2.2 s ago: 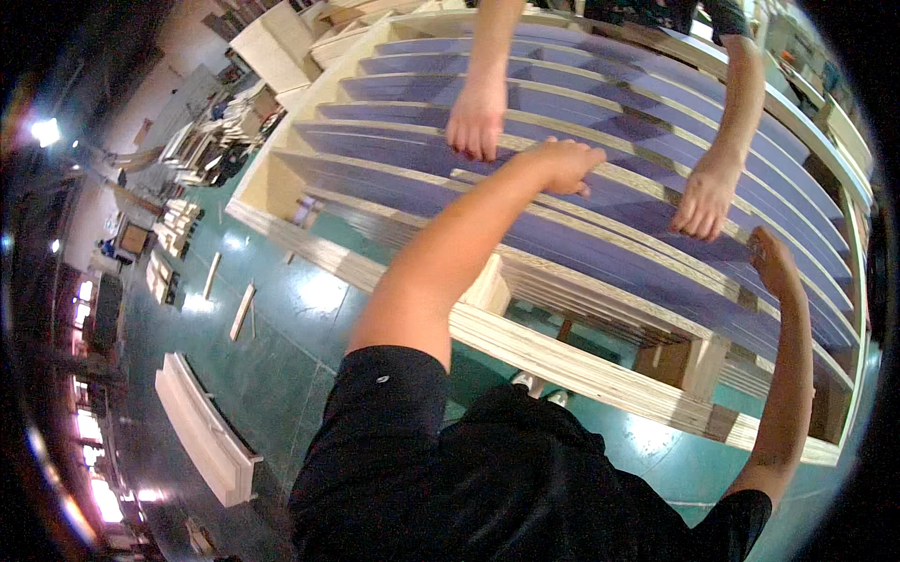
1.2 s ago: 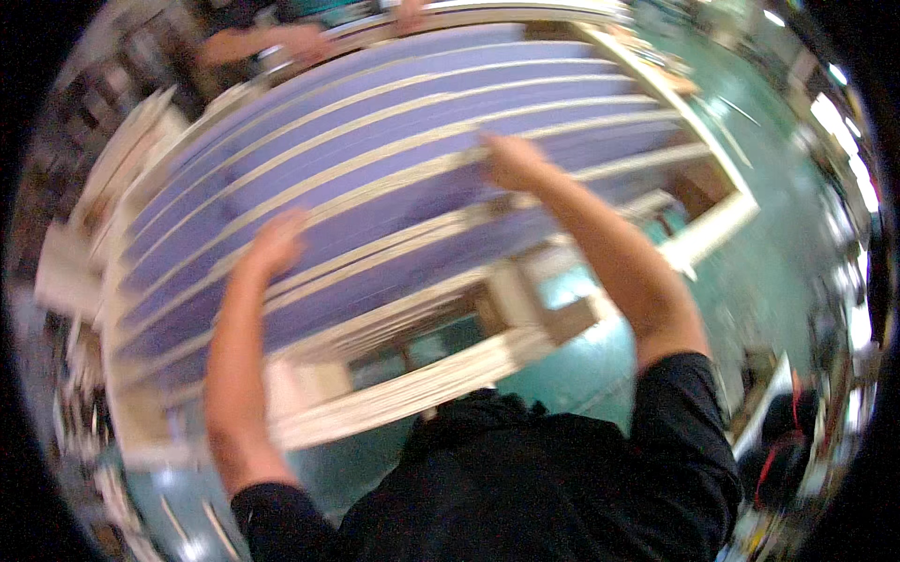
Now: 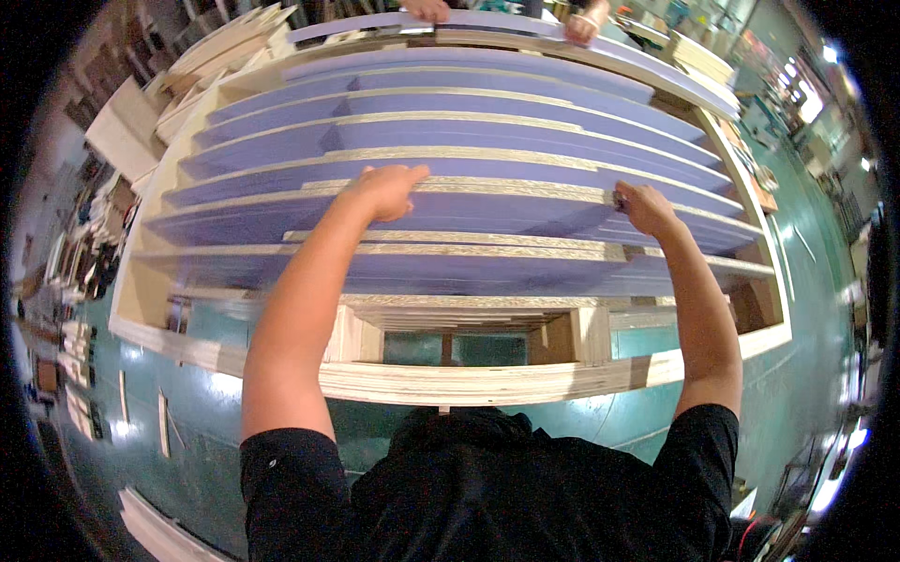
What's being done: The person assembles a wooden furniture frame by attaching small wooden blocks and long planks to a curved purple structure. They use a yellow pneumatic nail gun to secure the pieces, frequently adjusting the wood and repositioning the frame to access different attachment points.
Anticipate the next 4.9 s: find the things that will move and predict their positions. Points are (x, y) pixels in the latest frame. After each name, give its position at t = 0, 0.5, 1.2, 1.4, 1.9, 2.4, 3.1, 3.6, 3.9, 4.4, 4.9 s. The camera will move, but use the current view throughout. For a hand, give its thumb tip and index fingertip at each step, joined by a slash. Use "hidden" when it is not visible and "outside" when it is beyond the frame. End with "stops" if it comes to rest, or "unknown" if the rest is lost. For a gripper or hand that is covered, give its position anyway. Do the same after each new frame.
short curved purple panel: (509, 24) (509, 24) (441, 147) (465, 151) (472, 150) (519, 153) (503, 152) (472, 149) (465, 149) (469, 157) (445, 148)
left hand: (408, 206)/(421, 176) (409, 196)/(422, 169) (429, 161)/(431, 125) (433, 168)/(438, 132) (426, 162)/(435, 135) (435, 170)/(455, 139) (451, 150)/(457, 139) (319, 167)/(325, 147) (297, 168)/(301, 162) (322, 163)/(317, 159) (319, 170)/(320, 145)
right hand: (626, 207)/(621, 194) (640, 210)/(640, 183) (602, 174)/(593, 137) (604, 173)/(597, 154) (646, 179)/(663, 173) (647, 177)/(657, 166) (599, 153)/(600, 135) (590, 156)/(594, 158) (589, 153)/(596, 158) (604, 181)/(601, 166) (565, 173)/(563, 150)

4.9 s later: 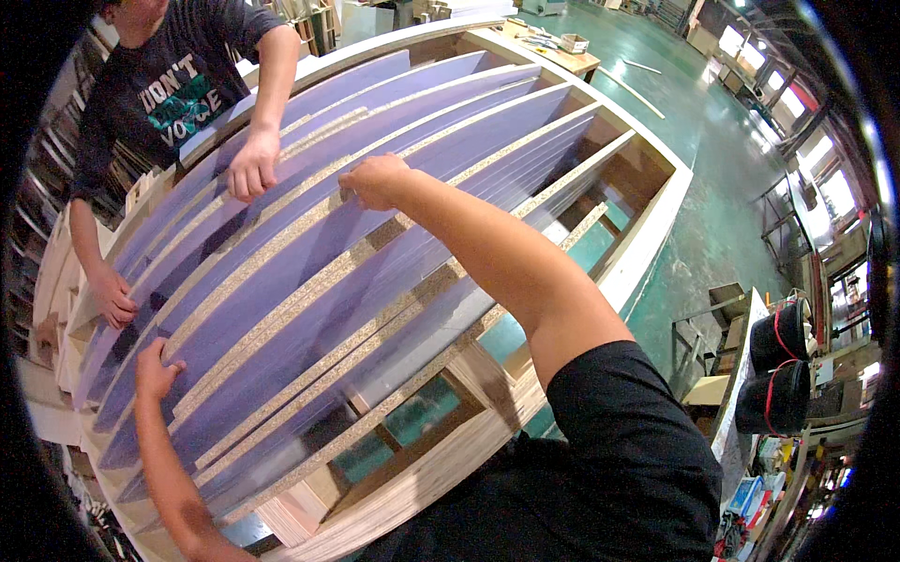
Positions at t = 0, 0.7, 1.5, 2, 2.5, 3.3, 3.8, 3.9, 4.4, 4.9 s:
yellow pneumatic nail gun: hidden hidden (694, 505) (693, 486) (703, 476) outside (236, 529) (234, 526) (229, 532) (238, 529)
short curved purple panel: (250, 271) (249, 264) hidden hidden (231, 277) stops
pale coiled air hose: hidden hidden (598, 481) (619, 481) (584, 484) (514, 517) (354, 551) outside outside outside
left hand: (180, 369)/(165, 347) (178, 356)/(165, 334) outside/(560, 535) (482, 488)/(477, 478) (501, 491)/(495, 480) (315, 561)/(276, 499) stops
right hand: (364, 208)/(348, 186) (374, 185)/(354, 158) (619, 488)/(635, 473) (678, 492)/(685, 494) (687, 471)/(687, 475) (432, 561)/(355, 513) (294, 511)/(265, 472) (291, 511)/(266, 470) (284, 513)/(257, 479) (298, 513)/(276, 472)

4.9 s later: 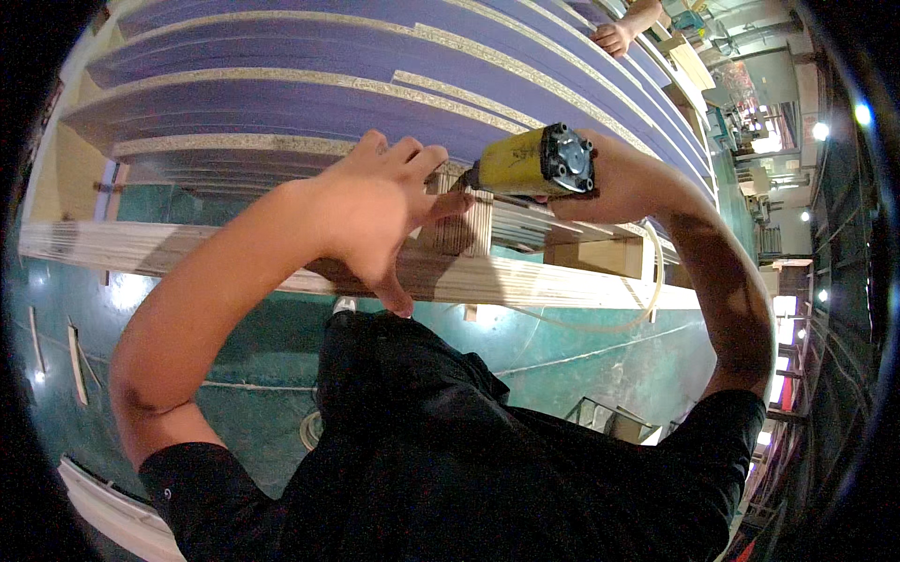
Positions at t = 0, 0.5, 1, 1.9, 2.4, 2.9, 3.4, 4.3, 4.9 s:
yellow pneumatic nail gun: (532, 164) (633, 207) (700, 244) (688, 241) (691, 242) (694, 244) (695, 250) (417, 315) (278, 339)
pale coiled air hose: (644, 312) (689, 297) (696, 305) (703, 314) (704, 312) (704, 313) (697, 320) hidden hidden
left hand: (395, 297)/(458, 195) (411, 296)/(459, 190) (604, 306)/(643, 250) (599, 301)/(617, 244) (603, 301)/(607, 250) (601, 303)/(622, 246) (602, 296)/(636, 245) outside/(424, 558) (34, 274)/(37, 263)
right hand: (552, 220)/(536, 172) (628, 246)/(617, 205) (689, 264)/(688, 235) (671, 261)/(665, 226) (671, 261)/(665, 227) (674, 264)/(668, 232) (682, 269)/(678, 245) (467, 381)/(475, 366) (294, 349)/(307, 344)

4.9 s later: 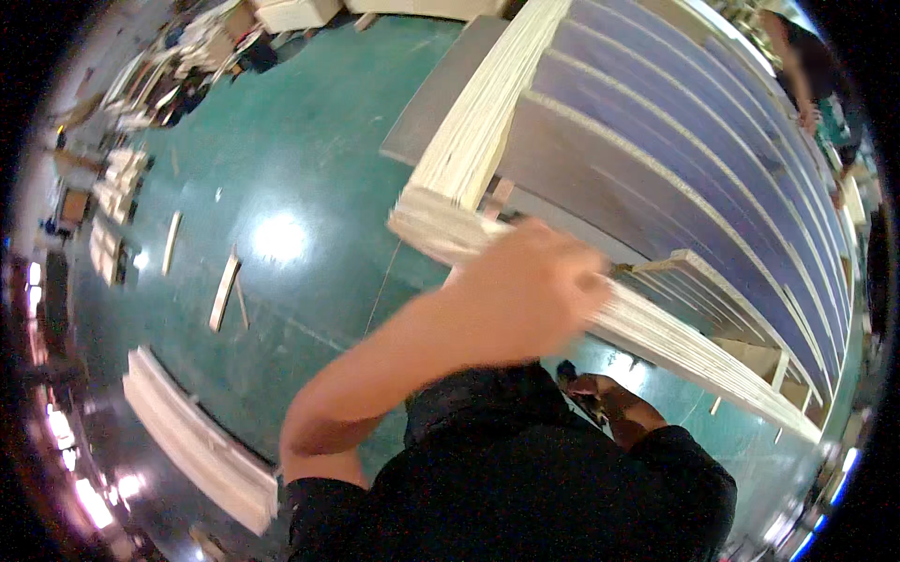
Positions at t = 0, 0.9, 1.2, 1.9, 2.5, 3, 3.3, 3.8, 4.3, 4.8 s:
yellow pneumatic nail gun: (577, 386) (393, 394) (414, 355) (461, 464) (509, 114) (524, 143) (519, 149) (518, 141) (515, 134) (566, 64)
pale coiled air hose: hidden (505, 467) (513, 465) (338, 389) (398, 112) (439, 147) (436, 155) (422, 148) (410, 146) (440, 64)
left hand: (595, 331)/(593, 317) (528, 122)/(542, 121) (520, 134)/(546, 114) (461, 106)/(534, 115) (472, 108)/(534, 124) (469, 107)/(537, 123) (467, 106)/(535, 123) (467, 106)/(533, 123) (470, 104)/(541, 118) (495, 68)/(564, 72)
right hand: (563, 392)/(572, 391) (382, 391)/(383, 399) (398, 358)/(400, 365) (429, 423)/(458, 453) (450, 115)/(500, 115) (470, 139)/(520, 150) (466, 144)/(517, 155) (462, 139)/(510, 145) (458, 134)/(499, 140) (495, 66)/(525, 81)

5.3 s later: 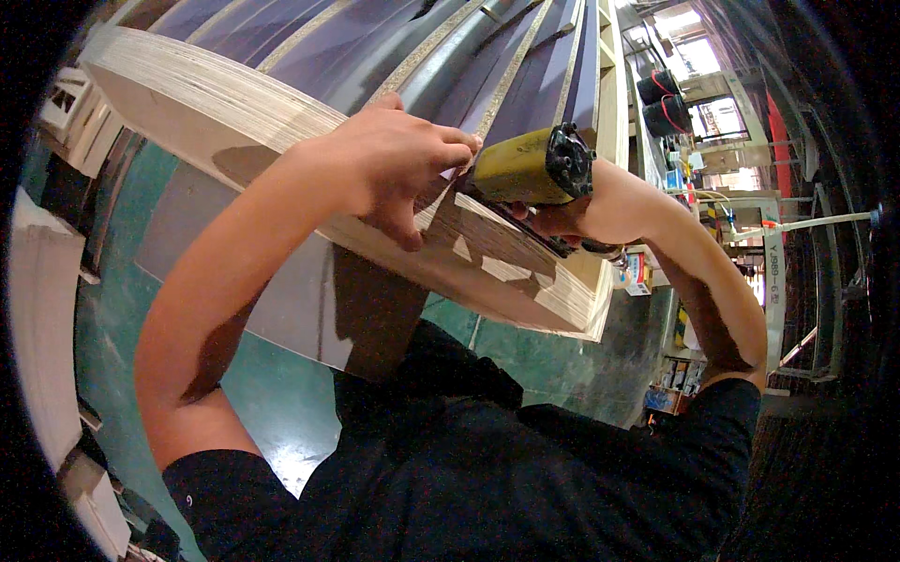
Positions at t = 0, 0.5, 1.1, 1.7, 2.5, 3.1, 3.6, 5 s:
yellow pneumatic nail gun: (529, 169) (534, 172) (502, 108) (433, 83) (450, 106) (517, 232) (539, 238) (451, 159)
pale coiled air hose: hidden hidden (610, 283) (600, 244) (608, 262) hidden hidden hidden
left hand: (406, 232)/(459, 163) (412, 226)/(460, 158) (333, 188)/(398, 92) (340, 189)/(394, 100) (347, 187)/(400, 96) (319, 194)/(325, 121) (327, 204)/(381, 112) (326, 198)/(391, 133)
right hand: (531, 228)/(514, 200) (532, 229)/(512, 199) (513, 183)/(495, 151) (451, 156)/(426, 125) (469, 183)/(446, 150) (525, 298)/(510, 265) (542, 295)/(537, 232) (460, 225)/(461, 188)

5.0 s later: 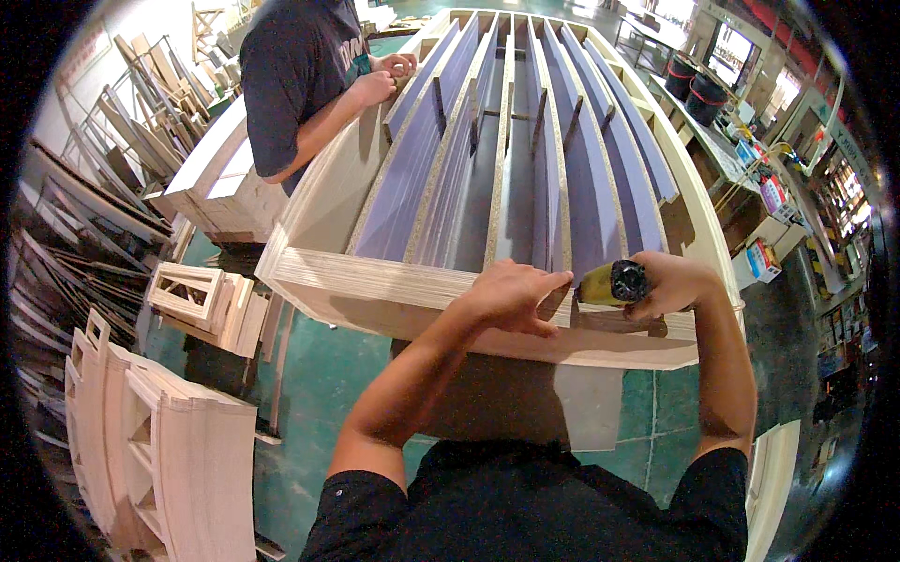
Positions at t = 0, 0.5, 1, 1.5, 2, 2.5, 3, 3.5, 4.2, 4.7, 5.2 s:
yellow pneumatic nail gun: (612, 284) (606, 276) (681, 271) (699, 262) (680, 264) (609, 265) (604, 262) (621, 280) (630, 289) stops
left hand: (545, 337)/(564, 279) (545, 334)/(563, 277) (582, 334)/(589, 312) (602, 329)/(607, 312) (584, 327)/(591, 305) (549, 330)/(565, 287) (545, 330)/(562, 282) (551, 324)/(564, 293) (581, 340)/(566, 344) stops
right hand: (634, 321)/(624, 298) (627, 314)/(613, 288) (705, 302)/(689, 265) (712, 298)/(696, 263) (689, 301)/(675, 259) (620, 301)/(610, 271) (614, 295)/(609, 272) (632, 314)/(623, 285) (643, 321)/(634, 294) stops

